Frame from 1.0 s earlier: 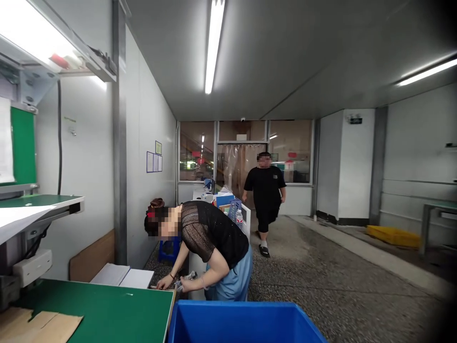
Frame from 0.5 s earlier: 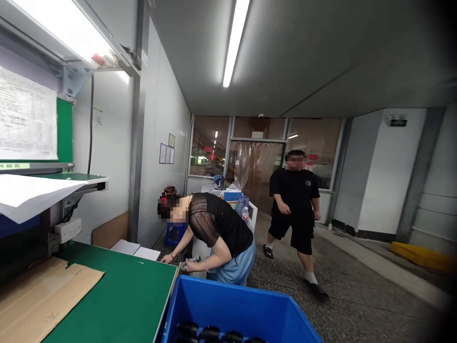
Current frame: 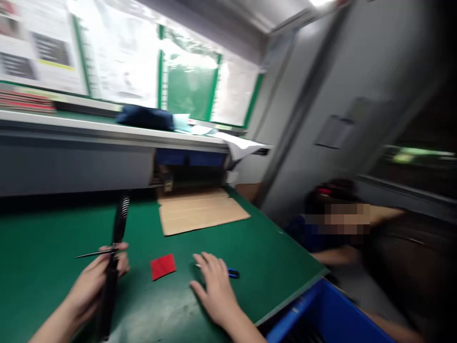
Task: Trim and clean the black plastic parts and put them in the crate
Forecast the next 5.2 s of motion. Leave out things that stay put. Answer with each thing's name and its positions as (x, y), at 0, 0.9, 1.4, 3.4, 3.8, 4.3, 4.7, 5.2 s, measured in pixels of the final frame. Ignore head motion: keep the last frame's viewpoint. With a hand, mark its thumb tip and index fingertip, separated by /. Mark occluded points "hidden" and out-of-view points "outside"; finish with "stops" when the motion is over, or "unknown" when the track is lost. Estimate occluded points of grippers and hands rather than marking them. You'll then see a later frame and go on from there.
red sanding pad: (163, 267) (143, 250) (152, 248) hidden hidden (136, 267) (143, 250) (152, 258)
blue utility knife: (230, 273) (214, 271) stops
large black plastic shells: hidden (71, 308) (72, 312) hidden hidden (96, 317) (94, 322) (92, 321)
small curved black plastic part: hidden (78, 240) (90, 239) hidden hidden (132, 244) (135, 241) (130, 240)
small curved black plastic part: hidden (115, 236) (123, 242) hidden hidden (143, 250) (139, 256) (134, 250)
thin black plastic runner: hidden (83, 271) (93, 271) hidden hidden (115, 274) (113, 275) (105, 276)
right hand: (194, 284)/(195, 259) (144, 254)/(141, 245) (155, 237)/(150, 237) unknown

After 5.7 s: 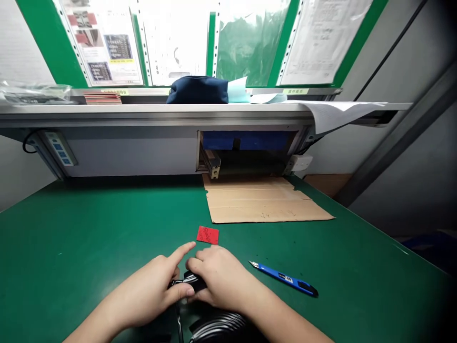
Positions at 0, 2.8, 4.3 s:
large black plastic shells: (211, 319) (200, 299) (196, 311)
thin black plastic runner: (178, 305) (178, 284) (177, 290)
left hand: (188, 283)/(191, 246) (195, 293)/(182, 276) (177, 271)/(187, 274)
right hand: (193, 292)/(196, 273) (202, 327)/(203, 290) (193, 294)/(193, 276)

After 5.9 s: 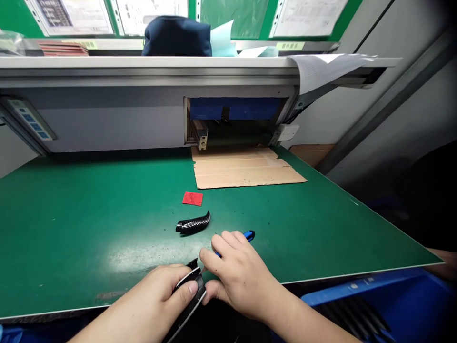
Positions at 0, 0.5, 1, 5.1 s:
blue utility knife: (232, 245) (241, 253) hidden (241, 224)
large black plastic shells: (187, 295) (194, 299) (197, 295) (328, 313)
small curved black plastic part: (193, 224) (193, 224) (193, 224) (202, 221)
left hand: (197, 277)/(198, 297) (200, 282)/(204, 304) (203, 280)/(206, 290) (202, 227)/(201, 211)
right hand: (200, 299)/(207, 263) (200, 287)/(215, 278) (228, 272)/(228, 301) (315, 289)/(313, 284)

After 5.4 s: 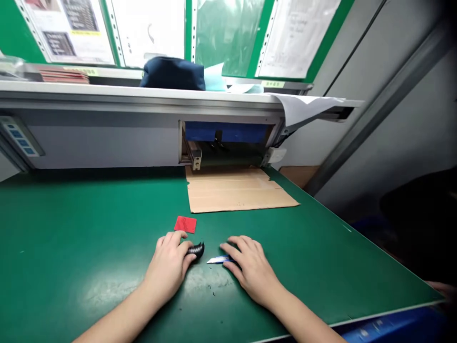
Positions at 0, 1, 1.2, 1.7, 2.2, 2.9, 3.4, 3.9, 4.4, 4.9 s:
blue utility knife: (223, 259) (200, 211) (202, 211) (181, 235) (198, 229) (205, 234) (206, 235) (200, 236) (186, 237) (200, 232)
small curved black plastic part: (194, 252) (192, 272) (164, 236) (152, 230) (158, 231) (159, 236) (158, 229) (160, 237) (143, 235) (145, 237)
small curved black plastic part: hidden (178, 238) (178, 238) (178, 238) (178, 238) (178, 238) (178, 238) (178, 240) (156, 223) (160, 227)
left hand: (191, 252)/(193, 249) (192, 282)/(199, 262) (159, 224)/(171, 221) (152, 222)/(159, 218) (165, 244)/(156, 222) (169, 247)/(159, 229) (167, 233)/(159, 220) (174, 242)/(167, 243) (157, 228)/(156, 218) (158, 234)/(155, 220)
right hand: (230, 257)/(225, 249) (199, 210)/(194, 203) (203, 213)/(197, 209) (177, 237)/(172, 227) (174, 242)/(176, 232) (177, 243)/(187, 250) (196, 249)/(194, 236) (192, 233)/(187, 239) (173, 251)/(177, 236) (176, 244)/(177, 233)

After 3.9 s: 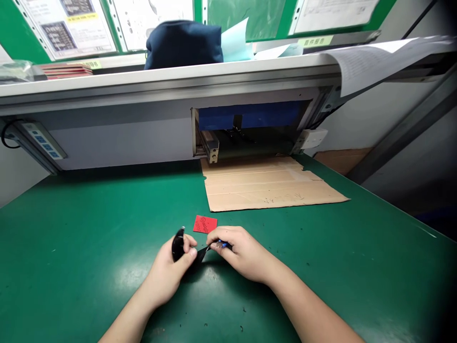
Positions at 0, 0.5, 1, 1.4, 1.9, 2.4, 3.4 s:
blue utility knife: (224, 245) (208, 246) (225, 240) (226, 239) (210, 247) (229, 242) (210, 254)
small curved black plastic part: (179, 246) (160, 243) (161, 247) (159, 249) (157, 254) (157, 254) (170, 248)
small curved black plastic part: (199, 255) (173, 232) (177, 240) (178, 241) (177, 245) (178, 248) (180, 236)
left hand: (195, 252)/(187, 253) (174, 237)/(173, 223) (176, 245)/(172, 226) (175, 251)/(171, 230) (178, 255)/(173, 233) (180, 255)/(173, 235) (176, 236)/(175, 221)
right hand: (215, 243)/(209, 249) (195, 267)/(197, 244) (197, 259)/(197, 241) (203, 260)/(203, 250) (207, 261)/(205, 253) (201, 261)/(210, 257) (195, 253)/(197, 253)

